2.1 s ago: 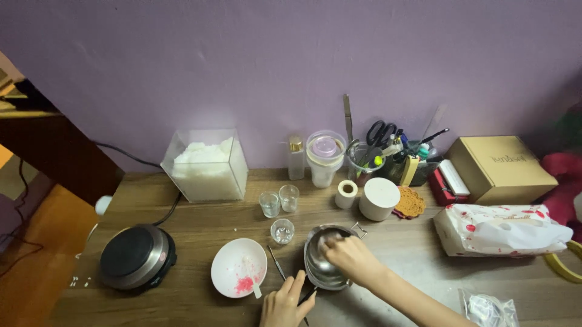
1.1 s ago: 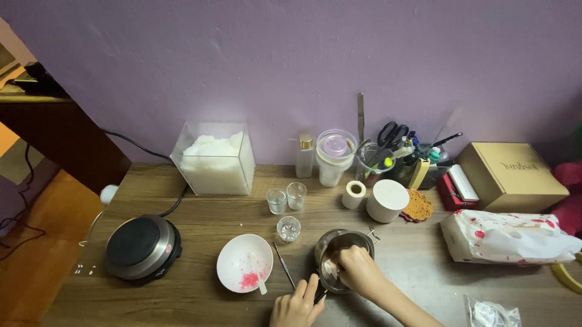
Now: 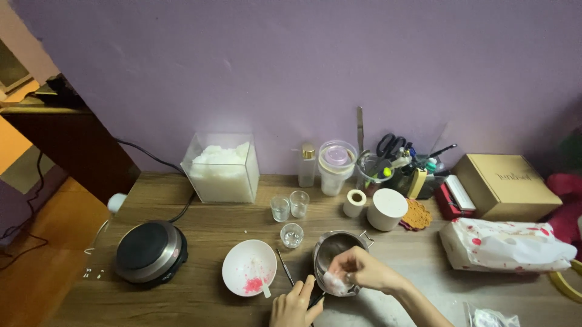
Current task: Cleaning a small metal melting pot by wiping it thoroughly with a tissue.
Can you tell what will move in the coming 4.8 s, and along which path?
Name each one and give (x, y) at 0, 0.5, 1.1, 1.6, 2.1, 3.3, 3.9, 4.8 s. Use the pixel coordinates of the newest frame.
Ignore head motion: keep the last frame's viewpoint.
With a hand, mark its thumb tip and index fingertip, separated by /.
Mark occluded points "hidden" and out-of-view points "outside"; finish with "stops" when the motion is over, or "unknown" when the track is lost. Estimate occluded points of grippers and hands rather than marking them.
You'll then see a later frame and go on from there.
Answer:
small steel melting pot with black handle: (341, 262) (334, 262) (331, 262) (327, 258) (333, 257) stops
crumpled white tissue with pink stains: (336, 283) (347, 272) (338, 270) (331, 269) (335, 255) (337, 262) (335, 259) (345, 240)
left hand: (322, 301)/(311, 276) (318, 300)/(306, 276) (317, 300)/(306, 277) (317, 297)/(305, 284) (326, 275)/(316, 253) (330, 270)/(323, 262) (333, 269)/(323, 261) (323, 254)/(319, 232)
right hand: (345, 281)/(331, 282) (356, 269)/(345, 264) (340, 264)/(334, 251) (335, 263)/(329, 247) (341, 256)/(340, 246) (346, 252)/(344, 258) (337, 261)/(338, 254) (355, 242)/(354, 243)

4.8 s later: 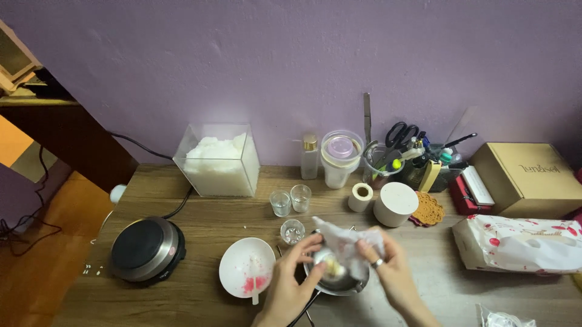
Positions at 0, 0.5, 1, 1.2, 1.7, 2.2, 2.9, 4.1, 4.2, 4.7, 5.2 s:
crumpled white tissue with pink stains: (347, 243) (330, 271) (330, 267) (327, 262) (327, 243) (317, 260) (331, 282) (309, 277) (313, 284) (327, 297) (309, 279)
left hand: (322, 261)/(318, 235) (323, 265)/(325, 254) (329, 279)/(317, 240) (326, 274)/(320, 246) (317, 309)/(295, 275) (314, 301)/(299, 277) (316, 304)/(300, 279) (315, 298)/(293, 276) stops
right hand: (359, 244)/(358, 245) (330, 263)/(335, 255) (339, 262)/(343, 261) (335, 265)/(339, 262) (345, 261)/(338, 247) (331, 262)/(321, 261) (338, 270)/(320, 275) (312, 277)/(333, 281) (312, 279)/(334, 283) (333, 287)/(340, 293) (309, 271)/(323, 274)

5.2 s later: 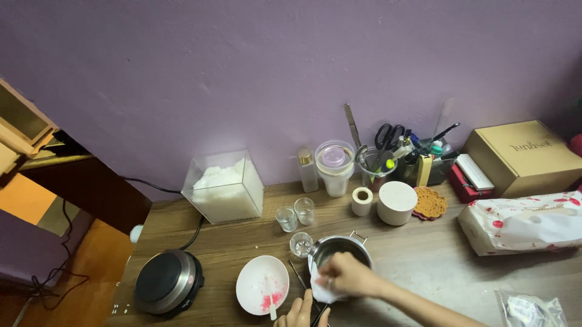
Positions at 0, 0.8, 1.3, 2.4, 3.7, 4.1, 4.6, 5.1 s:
small steel melting pot with black handle: (340, 266) (341, 268) (343, 269) (349, 277) (308, 249) (271, 249) (192, 255) (162, 271)
crumpled white tissue with pink stains: (323, 288) (333, 303) (319, 253) (342, 267) (375, 266) (308, 307) hidden hidden
left hand: (331, 309)/(309, 288) (329, 313)/(310, 287) (329, 309)/(311, 285) (334, 315)/(315, 291) (295, 293)/(281, 288) (272, 305)/(263, 291) (225, 314)/(225, 296) (224, 321)/(230, 322)
right hand: (322, 280)/(335, 280) (333, 295)/(345, 297) (326, 283)/(332, 278) (339, 268)/(353, 272) (375, 260)/(373, 267) (287, 312)/(285, 294) (222, 287)/(219, 290) (199, 266)/(203, 266)

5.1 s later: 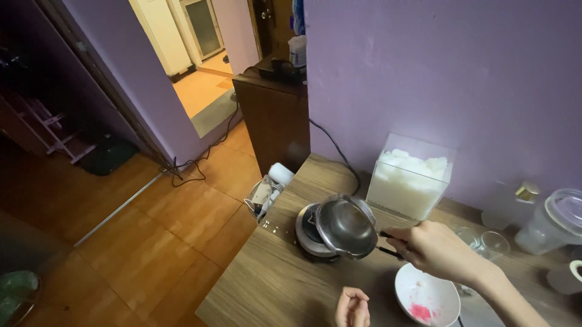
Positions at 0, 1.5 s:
small steel melting pot with black handle: (346, 226) (320, 228)
left hand: (362, 299)/(365, 303) (374, 304)/(376, 306)
right hand: (391, 243)/(391, 244) (354, 203)/(373, 205)

